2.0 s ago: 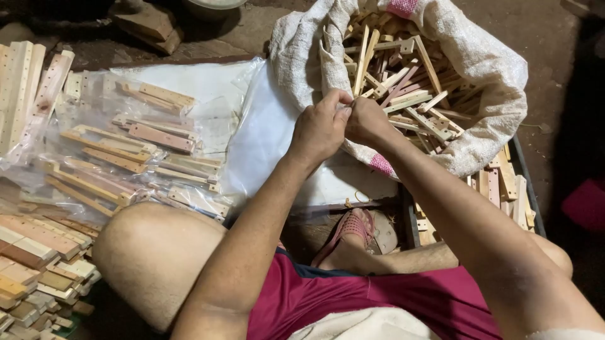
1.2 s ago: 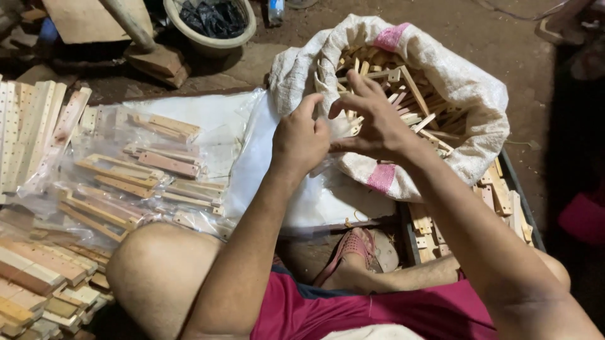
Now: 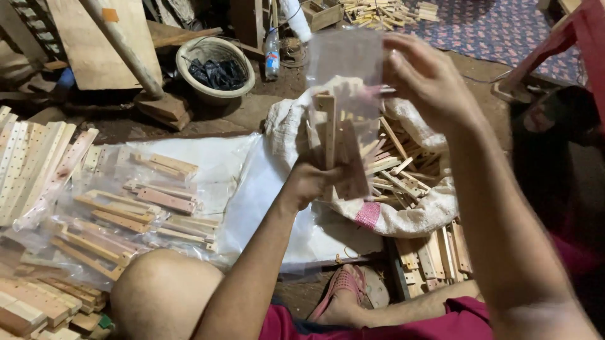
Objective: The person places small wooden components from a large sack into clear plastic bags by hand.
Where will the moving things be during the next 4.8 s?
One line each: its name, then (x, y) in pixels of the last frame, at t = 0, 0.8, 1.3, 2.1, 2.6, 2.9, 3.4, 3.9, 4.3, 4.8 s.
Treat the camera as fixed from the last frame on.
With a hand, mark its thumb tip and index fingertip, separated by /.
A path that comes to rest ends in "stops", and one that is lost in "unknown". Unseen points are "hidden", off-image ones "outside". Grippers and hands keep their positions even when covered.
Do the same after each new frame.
clear plastic bag of wooden parts: (342, 127) (330, 158) (267, 171) (96, 226) (110, 219) stops
clear plastic bag: hidden hidden hidden hidden hidden hidden (296, 210) (351, 168) (383, 154) (342, 174)
left hand: (347, 175)/(353, 157) (354, 182)/(344, 178) (274, 169)/(264, 165) (92, 234)/(63, 251) (178, 187)/(202, 187) (236, 183)/(238, 187) (265, 192)/(267, 198) (342, 188)/(335, 161) (344, 171)/(348, 166) (353, 142)/(337, 148)
right hand: (390, 61)/(377, 42) (328, 218)/(332, 205) (292, 210)/(293, 206) (109, 246)/(126, 229) (188, 207)/(183, 191) (294, 212)/(322, 204) (325, 203)/(325, 208) (365, 132)/(365, 152) (432, 109)/(430, 122) (347, 176)/(350, 173)

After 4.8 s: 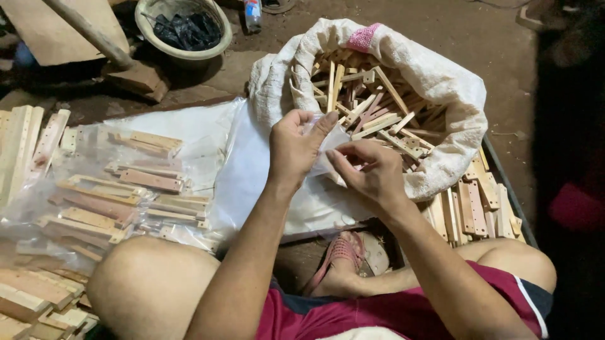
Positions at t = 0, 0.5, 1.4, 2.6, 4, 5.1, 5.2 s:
clear plastic bag: (326, 151) (342, 154) (375, 157) (405, 185) (376, 167) (382, 166) (376, 170)
flat pale wooden slat: hidden hidden hidden (440, 208) (388, 149) hidden hidden
flat pinkish wooden slat: hidden hidden hidden hidden hidden (511, 178) (508, 145)
left hand: (337, 114)/(320, 120) (344, 101)/(331, 99) (371, 141)/(371, 135) (408, 163)/(406, 163) (379, 142)/(381, 143) (378, 146)/(377, 147) (372, 145)/(371, 147)
right hand: (332, 154)/(335, 150) (349, 140)/(348, 143) (374, 160)/(388, 142) (432, 228)/(446, 235) (396, 154)/(403, 160) (538, 179)/(537, 182) (546, 140)/(552, 135)

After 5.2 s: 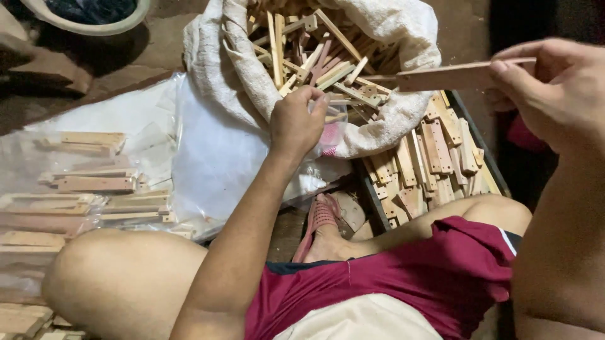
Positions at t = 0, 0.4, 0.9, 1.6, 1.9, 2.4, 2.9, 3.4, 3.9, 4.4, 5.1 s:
clear plastic bag: (331, 127) (314, 132) (303, 146) (255, 129) (243, 129) (244, 116) (245, 128) (245, 145) (242, 154) (241, 132) (246, 125)
flat pinkish wooden slat: (458, 76) (326, 116) hidden hidden hidden hidden hidden hidden hidden hidden hidden
thin wooden stick with block end: hidden hidden hidden hidden hidden (296, 89) (316, 28) (267, 80) (248, 104) hidden hidden
left hand: (322, 100)/(323, 103) (306, 100)/(308, 104) (310, 101)/(315, 102) (239, 101)/(244, 99) (232, 97)/(238, 99) (229, 92)/(234, 91) (232, 95)/(234, 96) (230, 98)/(233, 100) (233, 95)/(242, 95) (227, 93)/(235, 91) (237, 91)/(246, 90)
right hand: (496, 64)/(502, 57) (338, 101)/(345, 100) (305, 121)/(308, 134) (261, 102)/(259, 102) (315, 35)/(319, 36) (277, 80)/(286, 85) (368, 1)/(368, 5) (300, 23)/(300, 17) (237, 123)/(248, 117) (264, 77)/(267, 74) (318, 28)/(323, 34)

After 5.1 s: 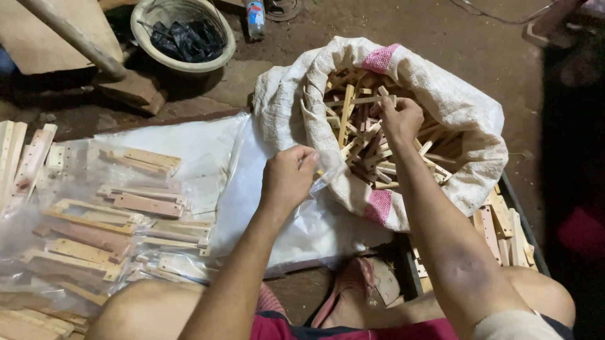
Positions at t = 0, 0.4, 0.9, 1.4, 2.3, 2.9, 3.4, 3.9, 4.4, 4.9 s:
clear plastic bag: (315, 189) (315, 188) (301, 204) (304, 199) (305, 198) (307, 212) (322, 177) (316, 143) (342, 191) (339, 206)
flat pinkish wooden slat: hidden hidden hidden hidden hidden hidden hidden (332, 159) (354, 212) (352, 231)
thin wooden stick with block end: (364, 100) (426, 102) (351, 150) (337, 150) hidden hidden hidden hidden hidden hidden
left hand: (314, 157)/(320, 155) (313, 156)/(317, 156) (297, 158)/(300, 160) (297, 159)/(302, 162) (302, 160)/(309, 161) (298, 162)/(303, 163) (305, 152)/(312, 154) (308, 159)/(308, 147) (340, 207)/(334, 189) (333, 218)/(336, 195)
right hand: (385, 100)/(388, 104) (491, 108)/(487, 113) (400, 123)/(410, 132) (376, 123)/(378, 130) (313, 171)/(321, 165) (326, 183)/(338, 176) (282, 200)/(287, 179) (324, 157)/(322, 170) (328, 212)/(336, 214) (335, 213)/(337, 224)

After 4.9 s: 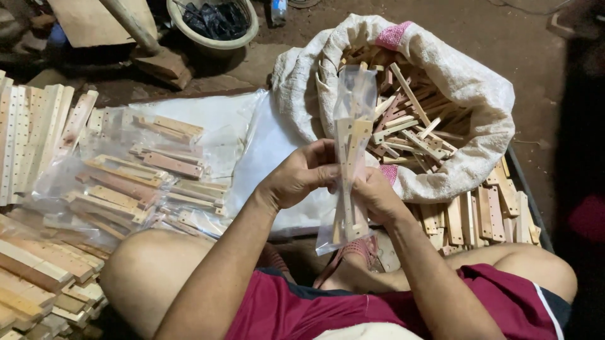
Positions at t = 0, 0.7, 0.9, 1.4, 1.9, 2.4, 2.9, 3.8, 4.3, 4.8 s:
clear plastic bag: (349, 165) (350, 168) (345, 160) (328, 140) (279, 126) (278, 128) (287, 150) (202, 144) (126, 136) (122, 127)
flat pinkish wooden slat: (359, 189) (360, 201) (357, 195) (352, 173) (345, 146) (319, 138) (319, 168) (259, 150) (171, 133) (167, 131)
left hand: (342, 170)/(347, 153) (343, 176)/(344, 155) (348, 155)/(333, 149) (364, 158)/(344, 121) (343, 141)/(341, 126) (291, 109)/(293, 107) (313, 110)/(311, 116) (265, 159)/(261, 158) (186, 137)/(183, 148) (175, 146)/(182, 150)
right hand: (345, 174)/(346, 187) (342, 179)/(349, 192) (366, 158)/(351, 182) (359, 120)/(358, 123) (375, 132)/(368, 116) (374, 148)/(373, 148) (313, 213)/(317, 202) (263, 184)/(269, 177) (182, 138)/(190, 135) (189, 141)/(193, 135)

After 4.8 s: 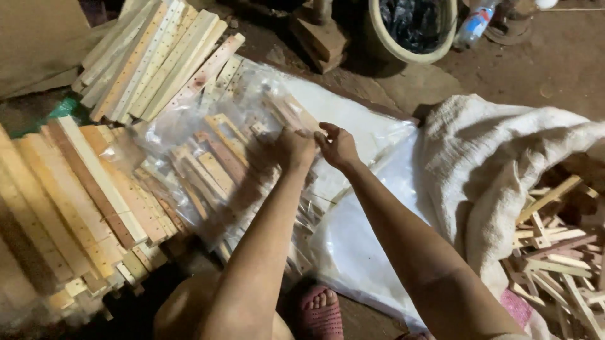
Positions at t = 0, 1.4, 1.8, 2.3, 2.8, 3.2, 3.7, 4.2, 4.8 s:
clear plastic bag: hidden (476, 232) (463, 228) (562, 288) (555, 309) (561, 310) (566, 325) outside outside
left hand: (302, 134)/(303, 138) (500, 255)/(458, 212) (394, 189)/(391, 185) (531, 299)/(531, 264) outside/(557, 262) (574, 272)/(574, 268) (574, 288)/(574, 279) (596, 328)/(584, 325) outside
right hand: (317, 134)/(320, 127) (515, 225)/(495, 237) (576, 234)/(542, 265) outside/(557, 249) (598, 261)/(582, 284) outside outside outside outside

